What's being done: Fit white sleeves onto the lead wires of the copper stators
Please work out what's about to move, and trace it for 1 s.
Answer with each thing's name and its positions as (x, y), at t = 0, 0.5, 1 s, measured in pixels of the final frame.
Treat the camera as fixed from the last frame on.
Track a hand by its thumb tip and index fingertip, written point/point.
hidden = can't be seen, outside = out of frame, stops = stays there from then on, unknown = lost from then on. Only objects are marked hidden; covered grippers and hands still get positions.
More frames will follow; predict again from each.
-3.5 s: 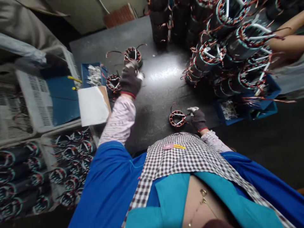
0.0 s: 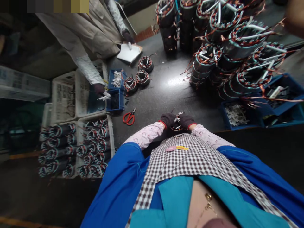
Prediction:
left hand: (176, 120)/(174, 120) (169, 113)/(167, 116) (183, 114)/(182, 116)
right hand: (178, 119)/(179, 117) (177, 117)/(179, 114) (185, 114)/(187, 113)

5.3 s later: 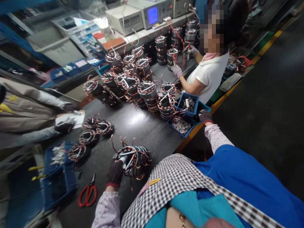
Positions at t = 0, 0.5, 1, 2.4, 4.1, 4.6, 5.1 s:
copper-wound stator with lead wires: (127, 160) (127, 157) hidden (132, 156) (131, 157) (132, 153) (134, 148)
left hand: (127, 157)/(124, 162) (132, 149)/(132, 144) unknown
right hand: (199, 114)/(198, 113) (163, 124)/(168, 120) (148, 147)/(145, 141) (145, 147)/(149, 142) (170, 135)/(168, 131) unknown

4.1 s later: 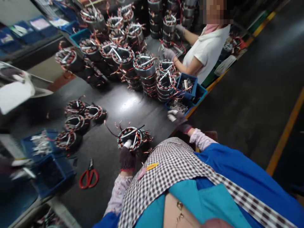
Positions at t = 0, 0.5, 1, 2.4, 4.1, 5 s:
copper-wound stator with lead wires: (130, 139) (133, 135) (137, 128) (138, 128) (135, 131) (138, 130)

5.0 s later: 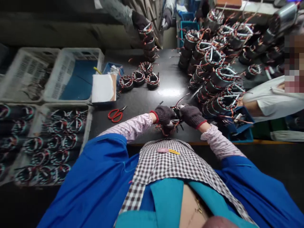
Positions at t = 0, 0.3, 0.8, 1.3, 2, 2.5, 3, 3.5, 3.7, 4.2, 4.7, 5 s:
left hand: (169, 123)/(171, 121) (174, 125)/(174, 123) (174, 124)/(176, 123) (170, 123)/(175, 121) (165, 118)/(169, 117) (163, 117)/(166, 117) (165, 121)/(168, 119) (157, 109)/(160, 106) (169, 112)/(172, 114) (167, 123)/(169, 114) (176, 126)/(175, 122) (175, 123)/(175, 120)
right hand: (179, 112)/(179, 113) (178, 115)/(175, 112) (177, 108)/(177, 108) (177, 111)/(181, 110) (171, 109)/(172, 110) (170, 112)/(170, 112) (169, 113)/(166, 112) (167, 115)/(165, 114) (167, 117)/(166, 117) (207, 125)/(206, 121) (181, 123)/(180, 124) (180, 108)/(178, 107)

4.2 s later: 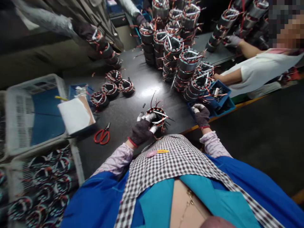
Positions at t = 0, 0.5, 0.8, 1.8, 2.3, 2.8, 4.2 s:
copper-wound stator with lead wires: (156, 118) (156, 116) (156, 117) (120, 124) stops
left hand: (155, 124)/(154, 115) (164, 123)/(163, 120) (163, 120)/(162, 117) (124, 123)/(121, 120) (156, 127)/(156, 122) (155, 126)/(155, 120) (150, 127)/(156, 119)
right hand: (193, 110)/(190, 107) (169, 118)/(168, 119) (161, 105)/(159, 104) (177, 119)/(176, 118) (195, 107)/(195, 108) (161, 114)/(158, 112) unknown

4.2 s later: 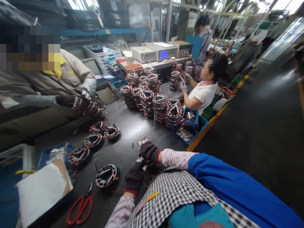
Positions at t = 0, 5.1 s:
left hand: (145, 166)/(148, 155) (149, 151)/(147, 152)

